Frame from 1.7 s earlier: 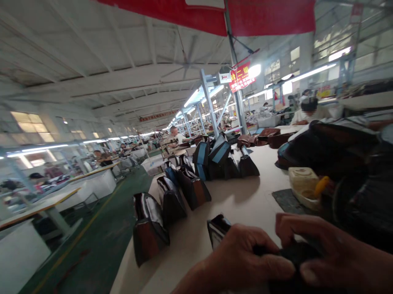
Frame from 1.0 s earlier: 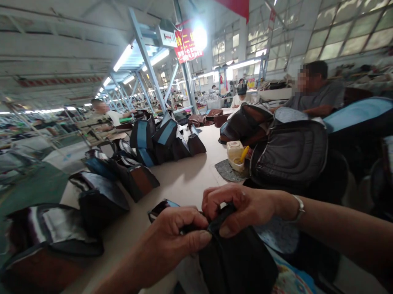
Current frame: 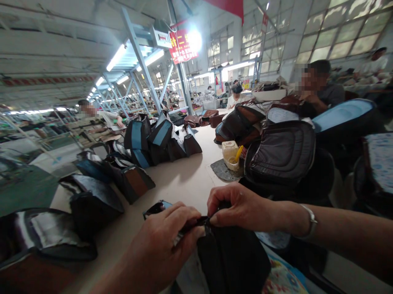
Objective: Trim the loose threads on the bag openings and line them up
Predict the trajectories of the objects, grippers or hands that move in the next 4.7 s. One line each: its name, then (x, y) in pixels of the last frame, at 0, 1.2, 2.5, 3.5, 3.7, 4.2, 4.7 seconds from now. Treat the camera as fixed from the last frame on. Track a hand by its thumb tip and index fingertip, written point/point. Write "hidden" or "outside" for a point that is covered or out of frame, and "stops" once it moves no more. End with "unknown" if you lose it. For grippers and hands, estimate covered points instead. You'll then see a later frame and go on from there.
black bag with blue side and brown stripe: (213, 252) (216, 256) (214, 259) (217, 264) (219, 264) (221, 262) (227, 259)
left hand: (197, 226)/(203, 226) (196, 235)/(204, 242) (202, 226)/(195, 245) (189, 256)/(210, 236) (193, 255)/(217, 243) (218, 243)/(214, 260) (205, 259)/(214, 271)
right hand: (213, 225)/(211, 220) (214, 233)/(207, 228) (212, 238)/(205, 233) (228, 237)/(217, 237) (230, 243)/(220, 239) (240, 239)/(227, 239) (229, 261)/(239, 252)

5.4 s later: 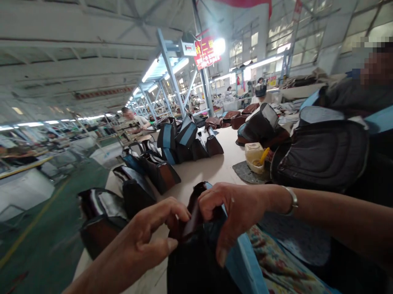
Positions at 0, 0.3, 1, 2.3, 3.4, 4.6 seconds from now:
black bag with blue side and brown stripe: (206, 255) (212, 260) (222, 260) (229, 261) (244, 257) (217, 236)
left hand: (176, 246)/(186, 238) (207, 259)/(205, 264) (207, 264)/(205, 267) (214, 247)/(216, 261) (235, 240)/(218, 263) (199, 212)/(195, 223)
right hand: (223, 272)/(219, 224) (228, 290)/(216, 234) (224, 274)/(220, 242) (231, 251)/(228, 236) (251, 220)/(240, 226) (248, 206)/(244, 198)

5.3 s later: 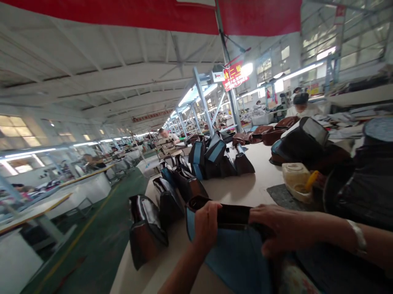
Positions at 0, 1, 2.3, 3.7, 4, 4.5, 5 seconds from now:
black bag with blue side and brown stripe: (230, 245) (264, 274) (269, 279) (265, 284) (266, 282) (266, 283) outside
left hand: (216, 203)/(223, 209) (284, 283)/(270, 283) (288, 279)/(279, 284) (286, 283)/(280, 288) (291, 279)/(284, 290) (271, 272)/(282, 277) (296, 291)/outside
right hand: (263, 253)/(251, 233) outside/(282, 264) (290, 287)/(291, 273) (313, 283)/(299, 271) (308, 275)/(296, 265) (300, 282)/(294, 275) outside

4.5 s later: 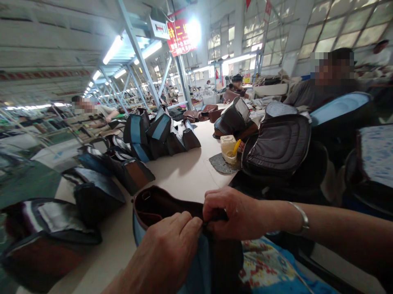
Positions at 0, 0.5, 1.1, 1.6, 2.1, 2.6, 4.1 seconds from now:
black bag with blue side and brown stripe: (189, 243) (191, 257) (215, 257) (193, 261) (196, 256) (198, 251) (196, 255)
left hand: (194, 232)/(203, 230) (210, 237)/(196, 259) (188, 232)/(187, 252) (167, 234)/(171, 234) (195, 234)/(192, 245) (196, 223)/(188, 237) (187, 227)/(181, 249)
right hand: (214, 228)/(210, 226) (219, 249)/(222, 252) (205, 226)/(222, 221) (201, 233)/(196, 222) (203, 234)/(196, 213) (205, 220)/(197, 212) (198, 223)/(198, 230)

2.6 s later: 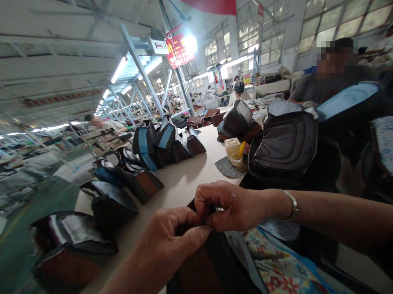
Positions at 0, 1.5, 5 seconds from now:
left hand: (205, 230)/(198, 244) (197, 234)/(192, 256) (170, 205)/(169, 204)
right hand: (213, 227)/(205, 219) (207, 230)/(207, 236) (236, 152)/(239, 150)

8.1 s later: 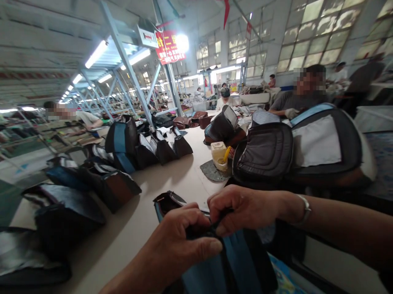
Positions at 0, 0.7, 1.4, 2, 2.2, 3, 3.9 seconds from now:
black bag with blue side and blue stripe: (218, 252) (221, 255) (219, 262) (221, 263) (224, 260) (219, 264) outside
left hand: (219, 242)/(211, 243) (209, 234)/(212, 247) (202, 225)/(208, 246) (225, 244)/(223, 252) (220, 250)/(220, 260) (195, 238)/(196, 244) outside
right hand: (219, 242)/(219, 232) (224, 235)/(218, 229) (230, 236)/(233, 239) (234, 243)/(235, 247) (241, 240)/(231, 227) (207, 236)/(215, 229) outside/(175, 274)

